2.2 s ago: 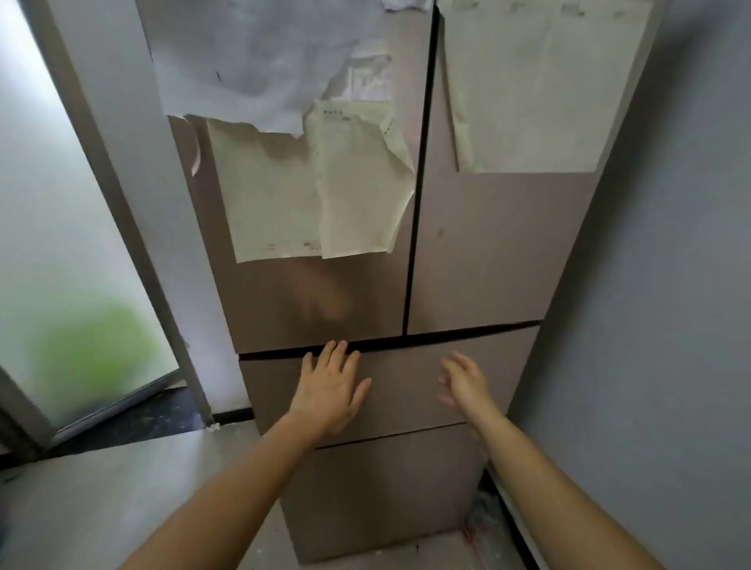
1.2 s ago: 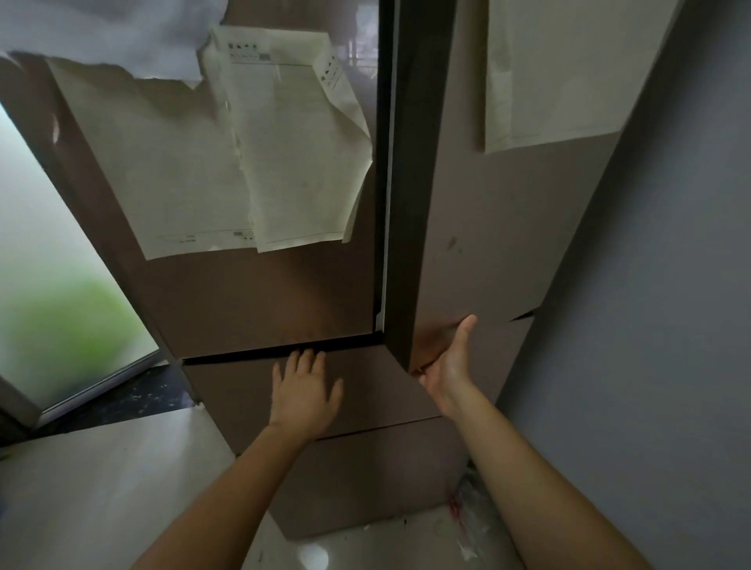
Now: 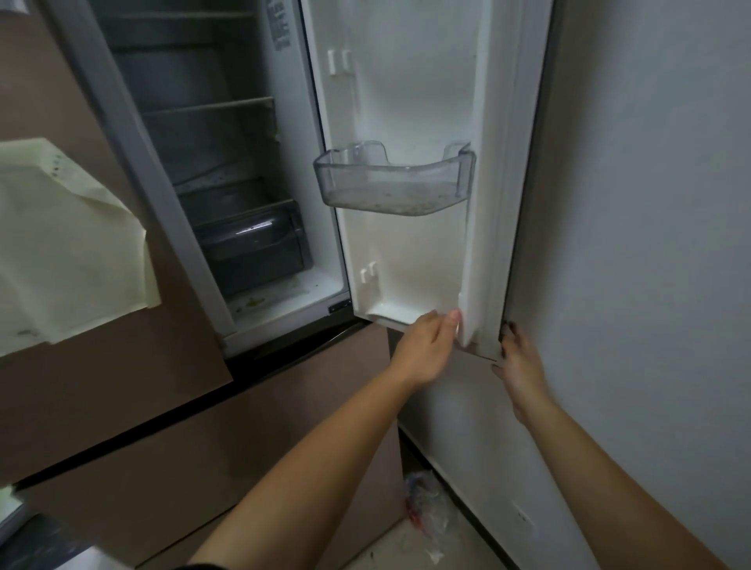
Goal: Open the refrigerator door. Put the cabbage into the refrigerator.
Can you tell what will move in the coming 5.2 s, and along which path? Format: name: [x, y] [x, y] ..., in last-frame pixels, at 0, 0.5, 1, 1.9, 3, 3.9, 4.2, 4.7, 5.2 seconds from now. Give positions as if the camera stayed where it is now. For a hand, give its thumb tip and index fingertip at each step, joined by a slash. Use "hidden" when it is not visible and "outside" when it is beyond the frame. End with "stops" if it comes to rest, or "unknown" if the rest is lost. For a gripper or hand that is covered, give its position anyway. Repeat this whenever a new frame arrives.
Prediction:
right-hinged refrigerator door: [422, 123] [244, 215] [244, 215] [244, 215] hidden hidden hidden hidden hidden
left-hinged refrigerator door with papers: [70, 235] [70, 235] [70, 235] outside outside outside outside stops
left hand: [455, 307]/[450, 341] [222, 352]/[216, 346] [133, 437]/[117, 369] [83, 390]/[150, 390] outside outside unknown
right hand: [504, 331]/[504, 319] [310, 338]/[307, 334] [193, 316]/[207, 311] [197, 316]/[207, 311] outside/[22, 403] outside outside unknown

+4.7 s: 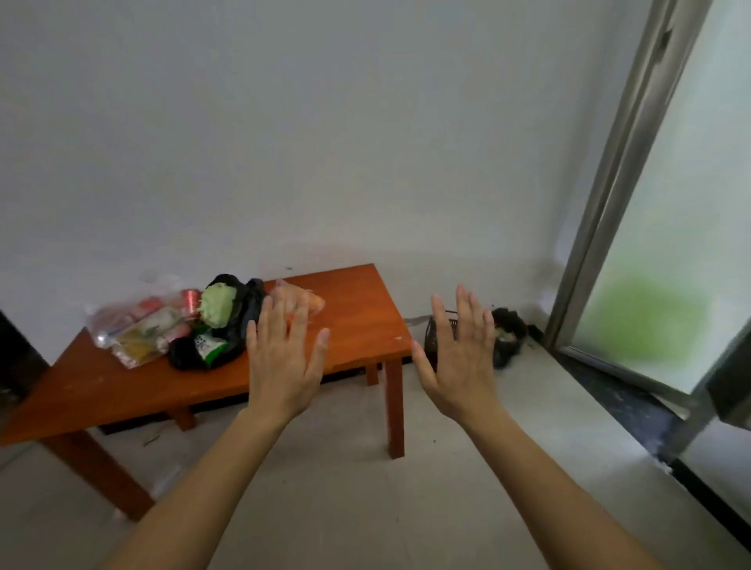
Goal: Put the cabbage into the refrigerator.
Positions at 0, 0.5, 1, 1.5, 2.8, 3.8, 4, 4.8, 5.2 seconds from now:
green cabbage: [217, 304] [217, 304] [217, 304] [216, 299] [203, 298] [253, 221] [283, 225] outside hidden
left hand: [322, 330]/[302, 296] [190, 314]/[181, 295] [185, 278]/[180, 282] [191, 291]/[204, 314] [187, 292]/[203, 292] [233, 218]/[249, 228] [268, 222]/[282, 226] [653, 485]/[712, 439] unknown
right hand: [416, 344]/[440, 297] [275, 308]/[288, 270] [238, 278]/[247, 258] [209, 272]/[217, 273] [193, 271]/[201, 273] [250, 216]/[271, 211] [276, 225]/[305, 219] outside unknown

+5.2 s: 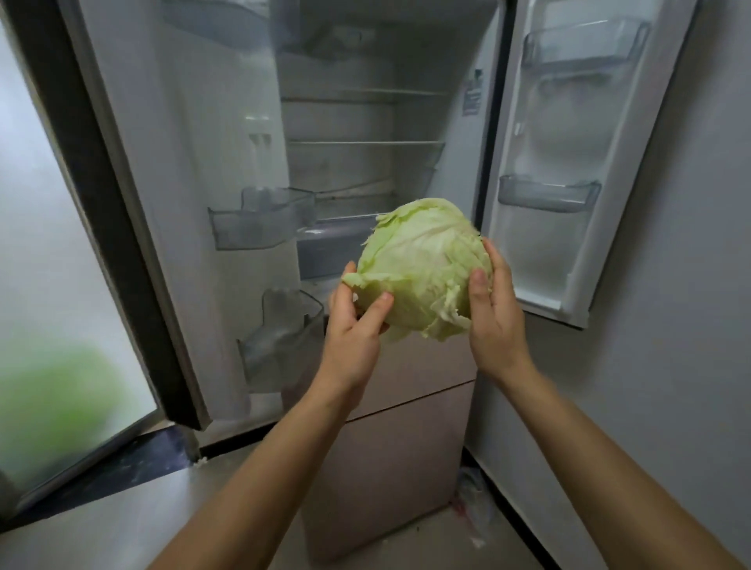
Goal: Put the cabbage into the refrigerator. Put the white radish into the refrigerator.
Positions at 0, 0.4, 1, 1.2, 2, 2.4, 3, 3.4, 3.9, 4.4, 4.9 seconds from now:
green cabbage: [420, 268] [439, 203] [404, 170] [396, 169] [381, 173] [379, 172] [387, 177] [387, 177] hidden hidden hidden
left hand: [389, 291]/[358, 255] [413, 224]/[392, 203] [385, 182]/[379, 175] [378, 179]/[375, 175] [371, 184]/[374, 175] [373, 184]/[371, 177] [371, 202]/[356, 198] [373, 270]/[352, 257] [167, 501]/[87, 475] unknown
right hand: [479, 264]/[484, 237] [453, 225]/[469, 190] [400, 195]/[428, 166] [394, 185]/[415, 166] [384, 192]/[396, 168] [389, 196]/[391, 167] [403, 211]/[407, 199] [395, 258]/[400, 235] [249, 367]/[269, 304] unknown

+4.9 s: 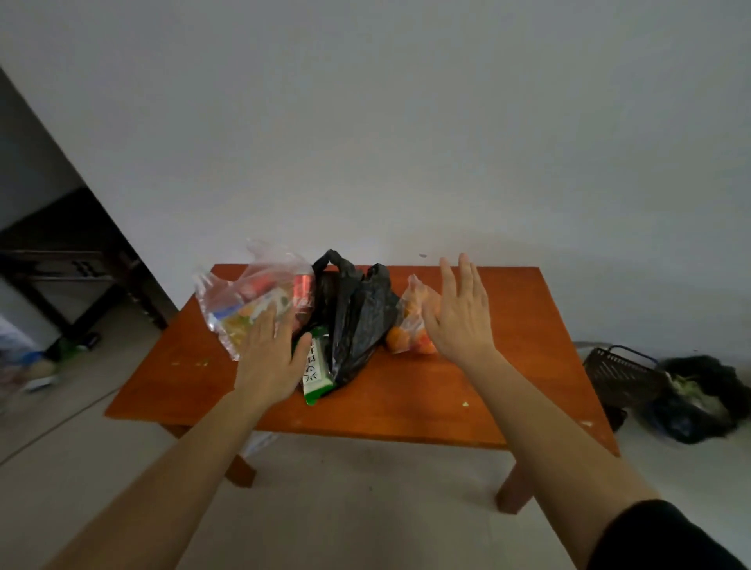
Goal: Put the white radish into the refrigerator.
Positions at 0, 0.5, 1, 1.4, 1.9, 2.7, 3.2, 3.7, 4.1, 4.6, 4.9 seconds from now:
long white radish: hidden hidden hidden [357, 334] [354, 334] [347, 324] [348, 331] [349, 335] [354, 343] [347, 266] [338, 243]
black plastic bag: [352, 323] [352, 323] [352, 323] [356, 316] [354, 316] [344, 302] [342, 312] stops
left hand: [309, 328]/[292, 309] [288, 318]/[285, 301] [304, 355]/[307, 348] [317, 353]/[323, 338] [317, 356]/[323, 338] [318, 363]/[327, 358] [319, 369]/[329, 371] [320, 369]/[328, 374] [320, 370]/[328, 374] [318, 353]/[325, 354] [308, 269]/[312, 286]
right hand: [428, 294]/[447, 260] [346, 278]/[351, 264] [334, 331]/[340, 317] [363, 325]/[382, 329] [341, 322]/[369, 340] [345, 327]/[357, 340] [328, 318]/[358, 342] [348, 344]/[337, 335] [365, 347]/[341, 335] [334, 276]/[351, 253] [328, 228]/[350, 224]

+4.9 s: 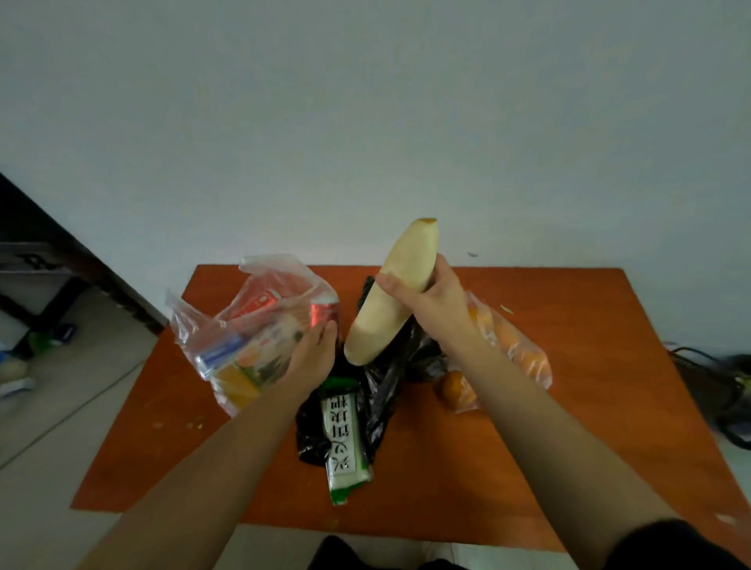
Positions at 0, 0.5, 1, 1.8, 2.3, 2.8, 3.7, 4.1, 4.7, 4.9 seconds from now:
long white radish: [393, 291] [502, 362] hidden hidden hidden hidden hidden hidden hidden hidden
left hand: [340, 316]/[344, 334] [419, 327]/[425, 362] unknown
right hand: [380, 275]/[409, 255] [534, 339]/[568, 328] unknown

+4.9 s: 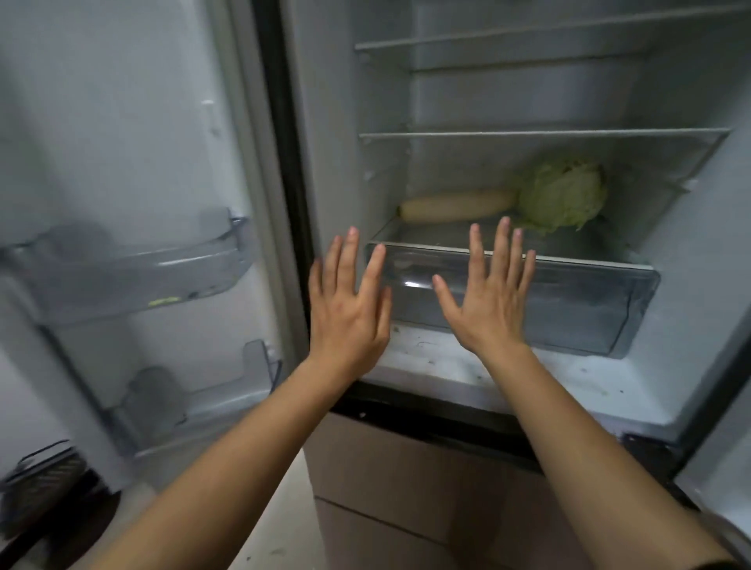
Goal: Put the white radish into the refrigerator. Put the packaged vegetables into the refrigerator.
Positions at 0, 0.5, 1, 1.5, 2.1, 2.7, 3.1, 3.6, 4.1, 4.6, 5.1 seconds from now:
left hand: [383, 289]/[376, 250] outside unknown
right hand: [440, 277]/[481, 227] outside/[17, 412] outside unknown

